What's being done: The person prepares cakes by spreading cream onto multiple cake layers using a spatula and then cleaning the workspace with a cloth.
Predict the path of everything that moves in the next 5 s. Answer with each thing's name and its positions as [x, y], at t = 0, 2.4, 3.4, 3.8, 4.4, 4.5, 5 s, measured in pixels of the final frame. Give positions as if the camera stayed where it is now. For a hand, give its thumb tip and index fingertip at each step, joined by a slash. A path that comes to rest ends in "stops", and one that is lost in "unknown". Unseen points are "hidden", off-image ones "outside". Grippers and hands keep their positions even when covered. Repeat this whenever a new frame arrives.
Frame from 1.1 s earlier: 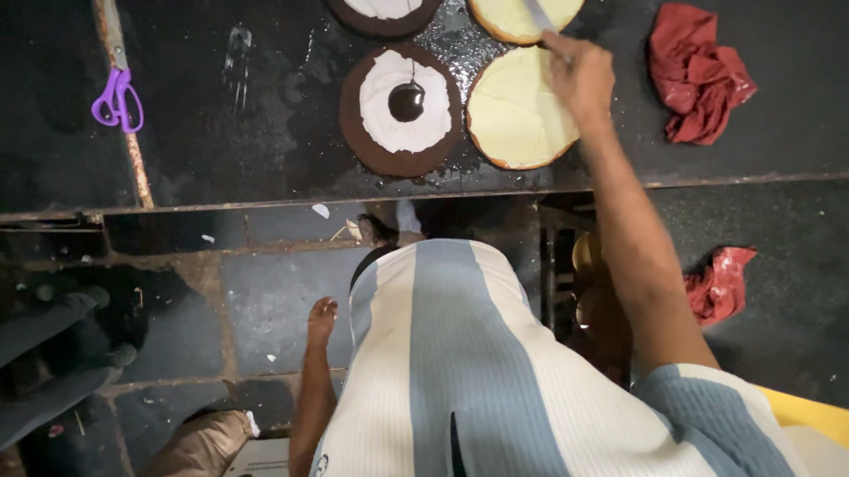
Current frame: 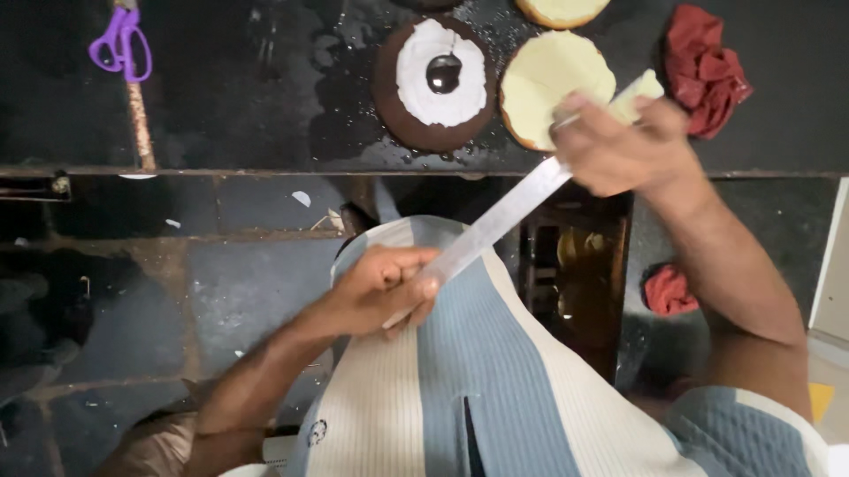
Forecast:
long metal spatula: [520, 201] [291, 207] [300, 168] [312, 143] [310, 121] [305, 117] [314, 135]
left hand: [430, 281]/[453, 259] [348, 290]/[337, 273] [337, 256]/[335, 236] [333, 226]/[331, 209] [321, 213]/[318, 193] [318, 213]/[314, 192] [341, 226]/[333, 204]
right hand: [569, 121]/[567, 133] outside [648, 0]/[650, 4] [632, 93]/[616, 68] [606, 133]/[608, 127] [627, 125]/[619, 131] [674, 102]/[668, 94]

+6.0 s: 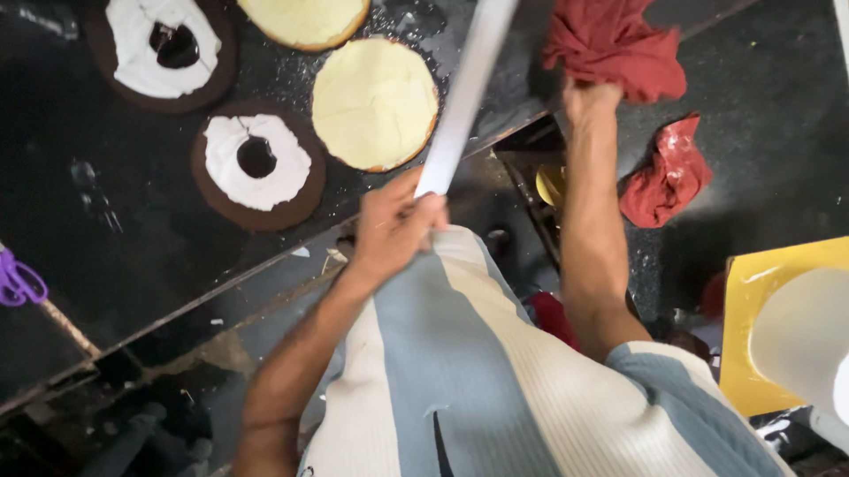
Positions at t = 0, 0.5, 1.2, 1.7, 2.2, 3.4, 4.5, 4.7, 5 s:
long metal spatula: [463, 99] [550, 113] [318, 220] [300, 205] [309, 223] [306, 219] [300, 188] [304, 236] [313, 204]
left hand: [438, 196]/[446, 166] [498, 168]/[504, 143] [309, 282]/[327, 262] [199, 326]/[208, 313] [200, 383]/[204, 385] [154, 368]/[162, 368] [212, 362]/[215, 363] [197, 351]/[208, 349] [219, 362]/[226, 359]
right hand: [617, 24]/[602, 6] outside [305, 272]/[312, 209] [314, 233]/[308, 213] [318, 242]/[305, 224] [312, 247]/[309, 225] [309, 199]/[304, 193] [337, 251]/[317, 239] [314, 223]/[305, 205]

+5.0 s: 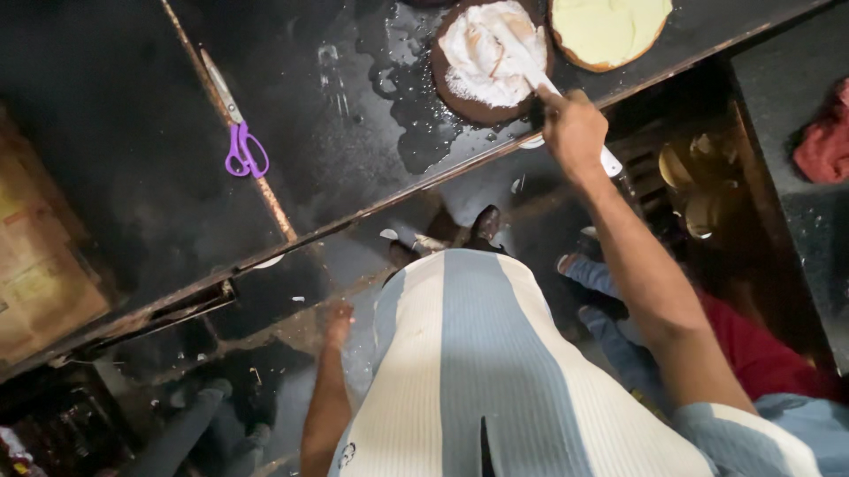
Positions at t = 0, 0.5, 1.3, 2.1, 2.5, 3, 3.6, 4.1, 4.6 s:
long metal spatula: [548, 90] [522, 102] [530, 105] [510, 105] [528, 114] [559, 95] [542, 116] [501, 151] [507, 153]
left hand: [361, 296]/[363, 297] [332, 296]/[335, 292] [327, 302]/[329, 299] [316, 300]/[322, 302] [319, 300]/[323, 299] [313, 295]/[317, 294] [310, 290]/[312, 290] [321, 295]/[326, 298] [318, 293]/[322, 295]
right hand: [543, 112]/[538, 92] [521, 127]/[515, 107] [524, 129]/[523, 105] [519, 126]/[519, 103] [515, 137]/[513, 113] [550, 121]/[550, 99] [538, 142]/[541, 119] [504, 183]/[498, 150] [514, 176]/[508, 165]

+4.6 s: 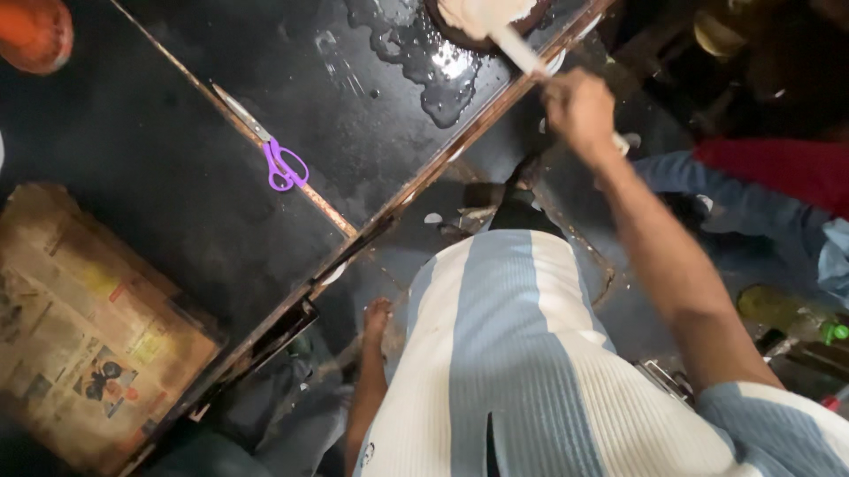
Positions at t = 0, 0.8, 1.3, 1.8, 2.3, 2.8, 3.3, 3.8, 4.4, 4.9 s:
long metal spatula: [537, 69] [564, 72] [564, 80] [582, 43] [529, 35] [506, 26] outside [533, 11] outside outside
left hand: [391, 285]/[396, 286] [390, 289]/[391, 285] [396, 287]/[397, 283] [396, 283]/[399, 278] [409, 282]/[409, 279] [430, 285]/[426, 281] [419, 290]/[417, 286] [411, 281]/[410, 280] [411, 281]/[414, 280] [421, 278]/[422, 273]
right hand: [552, 90]/[543, 81] [574, 113]/[562, 78] [572, 107]/[564, 84] [586, 69]/[576, 42] [539, 64]/[525, 39] [533, 53]/[507, 31] [527, 1]/outside [553, 45]/[544, 19] [568, 12]/outside [573, 1]/outside

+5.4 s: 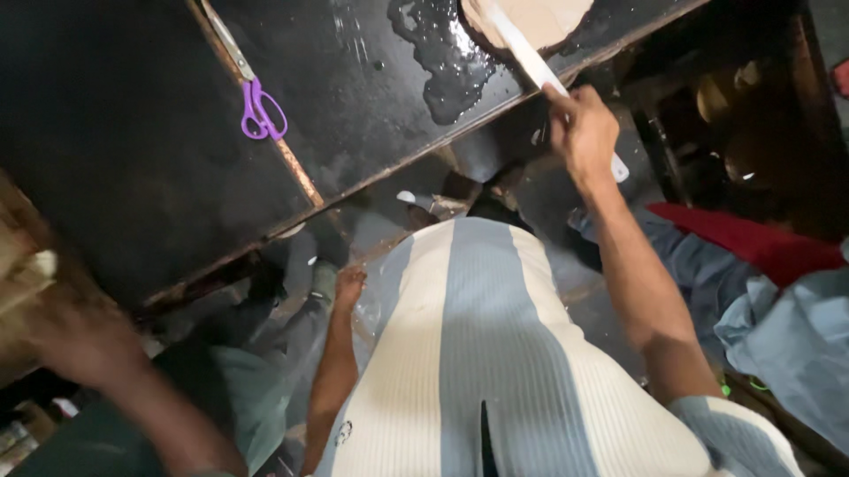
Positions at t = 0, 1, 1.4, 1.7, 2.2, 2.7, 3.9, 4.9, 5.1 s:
long metal spatula: [547, 80] [612, 44] [580, 83] [516, 101] outside outside outside outside outside
left hand: [365, 261]/[368, 260] [362, 260]/[362, 257] [364, 256]/[367, 256] [346, 249]/[350, 248] [406, 258]/[405, 255] [449, 275]/[447, 273] [409, 274]/[409, 270] [427, 274]/[432, 275] [430, 281]/[430, 279]
right hand: [558, 114]/[547, 88] [603, 81]/[605, 60] [580, 103]/[587, 107] [548, 157]/[542, 119] outside outside outside outside outside

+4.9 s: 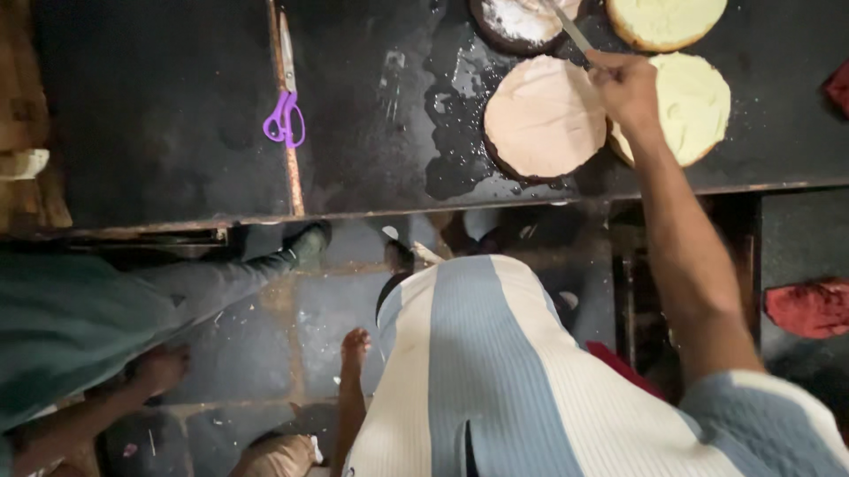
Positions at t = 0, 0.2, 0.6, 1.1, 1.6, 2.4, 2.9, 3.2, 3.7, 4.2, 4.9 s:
long metal spatula: [584, 48] [570, 46] [555, 71] [552, 68] [555, 58] [566, 51] [561, 61] [593, 33] [584, 51] [549, 86] [547, 100]
left hand: [370, 323]/[373, 326] [369, 330]/[371, 329] [350, 321]/[353, 318] [360, 317]/[361, 316] [366, 318]/[366, 317] [363, 322]/[366, 322] [369, 318]/[372, 317] [370, 326]/[371, 321] [374, 332]/[377, 328] [370, 327]/[374, 324] [84, 253]/[125, 216]
right hand: [597, 79]/[592, 60] [573, 65]/[570, 40] [559, 85]/[552, 66] [555, 101]/[547, 85] [567, 79]/[565, 54] [579, 70]/[571, 47] [568, 76]/[555, 49] [592, 62]/[586, 38] [584, 77]/[586, 50] [560, 99]/[553, 70] [558, 121]/[551, 96]

